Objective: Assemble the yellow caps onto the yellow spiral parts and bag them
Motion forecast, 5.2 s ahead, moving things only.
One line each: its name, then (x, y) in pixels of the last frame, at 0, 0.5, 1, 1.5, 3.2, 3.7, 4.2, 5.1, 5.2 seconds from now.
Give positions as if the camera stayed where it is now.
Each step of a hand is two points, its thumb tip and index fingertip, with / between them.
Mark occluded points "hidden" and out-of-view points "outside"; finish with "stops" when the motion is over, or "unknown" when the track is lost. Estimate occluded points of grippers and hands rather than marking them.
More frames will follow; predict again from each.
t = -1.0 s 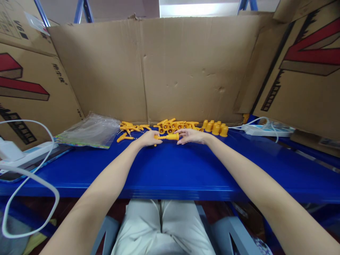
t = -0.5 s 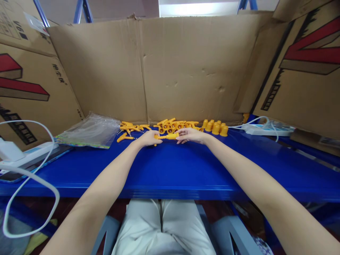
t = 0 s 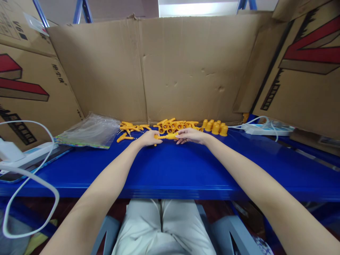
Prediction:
yellow T-handle spiral part: (159, 137) (159, 137) (180, 106) (189, 111) hidden hidden hidden hidden hidden
yellow cap: (172, 136) (171, 136) (193, 112) (196, 120) hidden hidden hidden hidden hidden
yellow T-handle spiral part: (124, 137) (124, 137) (124, 137) (124, 137) (124, 137) (130, 138) (132, 137) (153, 136) (153, 136)
yellow cap: (224, 131) (224, 131) (224, 131) (224, 131) hidden hidden (202, 132) (174, 138) (174, 138)
left hand: (162, 142)/(158, 140) (164, 142)/(159, 140) (159, 128)/(156, 121) (161, 135)/(161, 133) (161, 138)/(162, 139) (128, 136)/(126, 131) (133, 136)/(130, 134) (148, 137)/(152, 135) (149, 137)/(152, 136)
right hand: (175, 138)/(175, 138) (175, 135)/(173, 132) (196, 113)/(197, 110) (194, 122)/(191, 117) unknown

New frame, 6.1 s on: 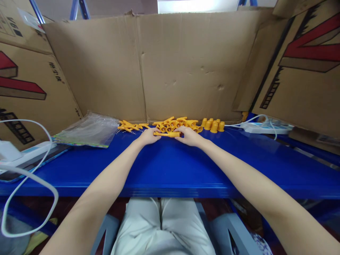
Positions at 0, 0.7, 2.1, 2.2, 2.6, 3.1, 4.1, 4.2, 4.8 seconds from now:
right hand: (176, 138)/(172, 133) (178, 138)/(174, 133) (177, 133)/(178, 136) (176, 132)/(178, 137) (177, 133)/(179, 138) (176, 131)/(180, 138) (177, 127)/(180, 137) (177, 127)/(180, 137) (177, 128)/(176, 129)

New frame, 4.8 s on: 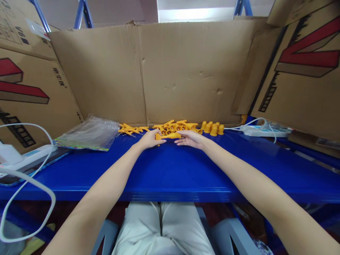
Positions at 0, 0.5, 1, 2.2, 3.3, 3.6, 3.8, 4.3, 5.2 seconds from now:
yellow T-handle spiral part: (159, 137) (186, 112) (180, 120) stops
yellow cap: (175, 135) (198, 112) (187, 126) hidden hidden hidden hidden hidden hidden
left hand: (166, 141)/(161, 134) (162, 138)/(162, 135) (163, 140)/(163, 136) (153, 135)/(154, 135) (136, 136)/(136, 134) (139, 136)/(137, 135) (139, 137)/(137, 134) (135, 140)/(131, 135) (136, 137)/(133, 133)
right hand: (177, 131)/(176, 132) (198, 110)/(199, 108) (186, 128)/(182, 122) (209, 137)/(212, 125) (208, 137)/(211, 125) (207, 138)/(211, 125) (208, 136)/(210, 126) (208, 134)/(211, 132) (209, 129)/(212, 129)

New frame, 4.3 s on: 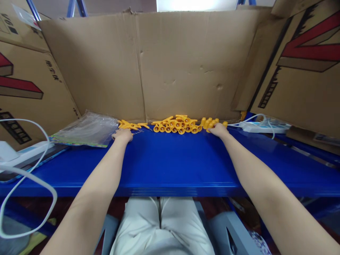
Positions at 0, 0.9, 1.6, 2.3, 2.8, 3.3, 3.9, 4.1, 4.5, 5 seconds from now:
yellow T-handle spiral part: (131, 133) (135, 131) (151, 133) (155, 134) stops
yellow cap: (210, 127) (208, 127) (177, 135) (172, 136) (175, 133) (174, 135) (173, 135) stops
left hand: (134, 137)/(130, 131) (135, 133)/(132, 130) (147, 133)/(150, 132) (152, 135)/(154, 133) (159, 140)/(160, 132) (158, 139)/(159, 138) (157, 139)/(158, 137) (157, 139)/(158, 137) (158, 139)/(158, 136) (160, 138)/(157, 135)
right hand: (207, 130)/(211, 129) (208, 125)/(211, 125) (178, 139)/(176, 135) (172, 140)/(171, 136) (174, 137)/(171, 133) (173, 138)/(169, 132) (175, 131)/(178, 139) (175, 128)/(177, 138) (175, 128)/(176, 139) (173, 134)/(175, 134)

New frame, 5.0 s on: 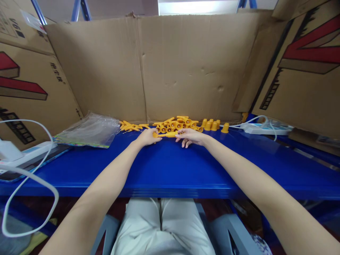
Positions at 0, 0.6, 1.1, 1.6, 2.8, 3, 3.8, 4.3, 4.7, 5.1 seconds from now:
yellow T-handle spiral part: (157, 135) (157, 135) (158, 136) (157, 135) (158, 135) (158, 136) (182, 108) (178, 115) stops
yellow cap: (172, 135) (172, 135) (172, 135) (171, 135) (172, 135) (172, 134) (190, 111) (183, 120) stops
left hand: (162, 139)/(158, 136) (163, 139)/(158, 137) (163, 139)/(158, 136) (163, 139)/(158, 136) (162, 139)/(158, 136) (163, 139)/(159, 136) (161, 134)/(160, 129) (162, 135)/(160, 132) (162, 136)/(161, 137) (161, 136)/(160, 138)
right hand: (174, 135)/(176, 135) (175, 132)/(176, 137) (175, 131)/(177, 137) (175, 135)/(175, 137) (176, 131)/(176, 135) (176, 132)/(177, 134) (189, 114)/(188, 108) (185, 125)/(179, 118) (215, 124)/(218, 118) (216, 129)/(219, 128)

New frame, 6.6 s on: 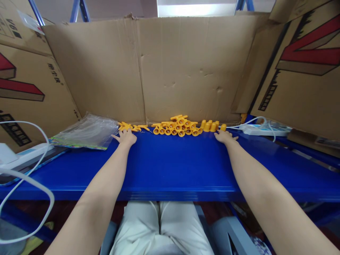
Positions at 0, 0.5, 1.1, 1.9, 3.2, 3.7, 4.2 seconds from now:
yellow T-handle spiral part: hidden hidden (129, 131) (145, 129) (157, 138) stops
yellow cap: (223, 128) (223, 128) (223, 127) (201, 110) (173, 136) stops
left hand: (133, 134)/(131, 129) (137, 136)/(141, 130) (134, 138)/(131, 132) (147, 133)/(145, 129) (157, 141)/(158, 139) stops
right hand: (214, 132)/(217, 130) (214, 132)/(217, 130) (215, 131)/(217, 129) (200, 116)/(201, 110) (175, 140)/(172, 135) (173, 137)/(171, 132) (175, 139)/(176, 132)

